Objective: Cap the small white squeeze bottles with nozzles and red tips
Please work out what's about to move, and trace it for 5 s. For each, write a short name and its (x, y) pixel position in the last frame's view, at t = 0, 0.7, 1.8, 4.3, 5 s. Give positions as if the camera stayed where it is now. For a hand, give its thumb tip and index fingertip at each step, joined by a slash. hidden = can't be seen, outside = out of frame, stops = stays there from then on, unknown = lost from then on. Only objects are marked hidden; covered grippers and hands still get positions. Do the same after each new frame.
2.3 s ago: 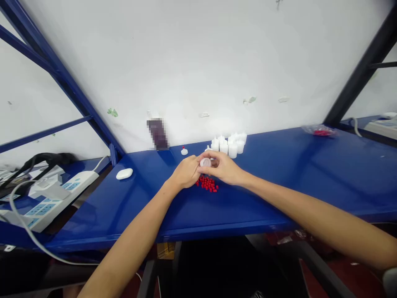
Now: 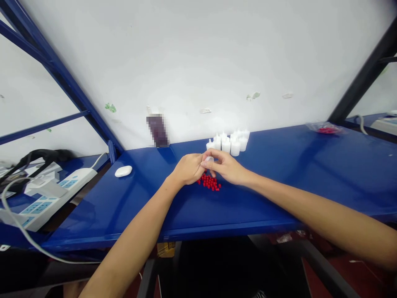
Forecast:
small white squeeze bottle with nozzle: hidden hidden (207, 151) (174, 152) (174, 153)
left hand: (208, 162)/(209, 170) (190, 154)/(193, 152) (193, 153)/(197, 157) (182, 152)/(179, 154) (183, 151)/(180, 155)
right hand: (200, 164)/(202, 163) (208, 155)/(207, 140) (213, 155)/(202, 144) (191, 156)/(180, 152) (200, 152)/(201, 152)

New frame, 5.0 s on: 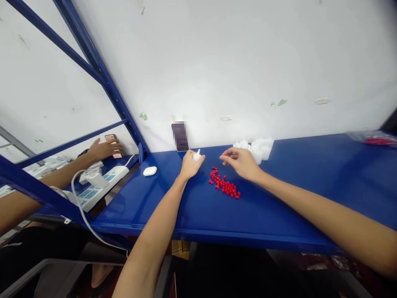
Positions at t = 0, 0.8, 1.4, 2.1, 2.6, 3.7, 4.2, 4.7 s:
small white squeeze bottle with nozzle: (197, 156) (207, 165) (209, 166) (206, 163) (195, 159) (197, 159) stops
white nozzle cap with red tip: hidden hidden hidden hidden (199, 155) (208, 160) stops
left hand: (205, 155)/(201, 159) (211, 167)/(210, 165) (213, 169)/(212, 167) (210, 166)/(207, 165) (200, 161)/(196, 156) (202, 160)/(201, 156) (203, 161)/(202, 159) (205, 158)/(205, 157)
right hand: (222, 157)/(223, 157) (217, 165)/(214, 165) (217, 166)/(217, 167) (213, 159)/(219, 169) (206, 151)/(211, 162) (207, 150)/(207, 155) (204, 154)/(205, 160) (206, 148)/(211, 155)

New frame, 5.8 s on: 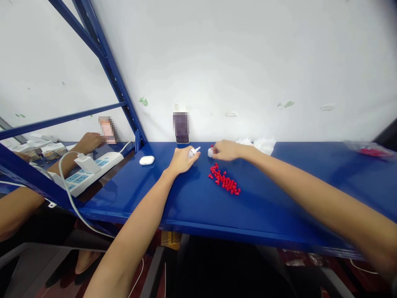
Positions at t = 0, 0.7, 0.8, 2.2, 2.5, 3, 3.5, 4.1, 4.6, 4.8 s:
small white squeeze bottle with nozzle: (193, 152) (198, 151) (197, 150) (190, 153) (198, 154) (200, 153) (206, 154) (207, 158) stops
white nozzle cap with red tip: (211, 153) (211, 153) (211, 153) (211, 153) (211, 153) (199, 147) stops
left hand: (199, 153)/(195, 156) (203, 153)/(200, 151) (202, 152)/(200, 151) (196, 153)/(195, 155) (201, 157)/(204, 150) (200, 156)/(202, 146) (211, 157)/(212, 152) (212, 161)/(211, 158) (216, 161)/(213, 160) (216, 161)/(214, 160)
right hand: (214, 156)/(217, 159) (205, 141)/(203, 148) (203, 142)/(201, 149) (209, 139)/(216, 144) (236, 140)/(237, 140) (234, 146)/(234, 144) (232, 173)/(224, 174) (224, 173)/(223, 176) (220, 158)/(220, 157) (220, 156)/(219, 155)

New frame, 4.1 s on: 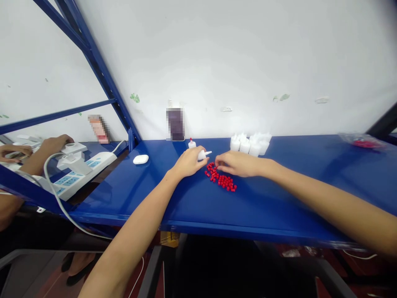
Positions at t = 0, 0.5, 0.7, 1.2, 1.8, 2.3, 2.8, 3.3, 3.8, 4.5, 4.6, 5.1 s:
small white squeeze bottle with nozzle: (202, 155) (205, 154) (205, 154) (202, 148) (186, 147) (196, 155) (197, 151) (197, 150) (197, 151) hidden hidden hidden
left hand: (208, 158)/(206, 155) (211, 158)/(209, 156) (211, 158)/(209, 156) (210, 148)/(208, 149) (189, 150)/(191, 147) (199, 159)/(202, 156) (201, 154)/(203, 151) (201, 153)/(202, 150) (202, 152)/(200, 152) (188, 145)/(188, 142) (186, 146)/(187, 144) (198, 149)/(199, 149)
right hand: (220, 170)/(219, 172) (215, 154)/(215, 154) (215, 152)/(215, 152) (209, 142)/(208, 150) (207, 148)/(208, 150) (216, 162)/(211, 164) (203, 148)/(204, 146) (201, 144)/(202, 144) (201, 145)/(203, 152) (199, 137)/(205, 141) (196, 143)/(203, 145) (236, 141)/(235, 137)

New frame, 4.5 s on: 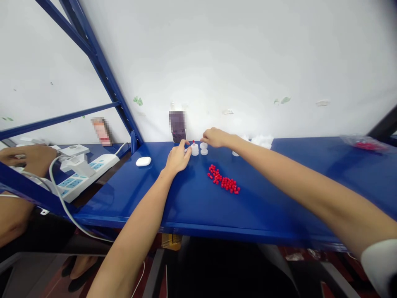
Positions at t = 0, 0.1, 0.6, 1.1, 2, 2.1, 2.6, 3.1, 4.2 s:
small white squeeze bottle with nozzle: (236, 147) (236, 147) (236, 148) (226, 152) (200, 143) (199, 144) (200, 149) (199, 153) (200, 154)
left hand: (190, 148)/(190, 145) (188, 149)/(189, 147) (201, 152)/(201, 152) (200, 149)/(200, 147) (205, 153)/(199, 135) (204, 152)/(198, 134) (203, 153)/(203, 143) (203, 157)/(202, 152) (202, 156)/(202, 152)
right hand: (201, 140)/(207, 144) (198, 146)/(205, 147) (238, 144)/(237, 139) (226, 160)/(218, 149) (199, 149)/(198, 138) (196, 147)/(196, 139) (200, 136)/(200, 137) (216, 167)/(208, 169) (239, 151)/(228, 148)

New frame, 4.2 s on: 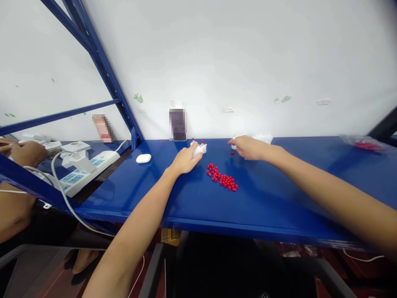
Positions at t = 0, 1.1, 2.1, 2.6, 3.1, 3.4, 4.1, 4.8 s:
small white squeeze bottle with nozzle: (199, 151) (204, 155) (199, 149) (178, 144) (189, 146) (195, 151) (200, 152) (176, 145)
left hand: (202, 153)/(201, 149) (208, 158)/(208, 152) (207, 151)/(204, 152) (185, 142)/(180, 141) (196, 143)/(193, 147) (202, 150)/(198, 155) (207, 153)/(205, 151) (179, 138)/(182, 151)
right hand: (238, 149)/(228, 145) (215, 141)/(217, 150) (204, 140)/(205, 150) (200, 130)/(207, 135) (214, 159)/(212, 159) (216, 165)/(213, 167) (205, 146)/(207, 152) (198, 150)/(205, 155)

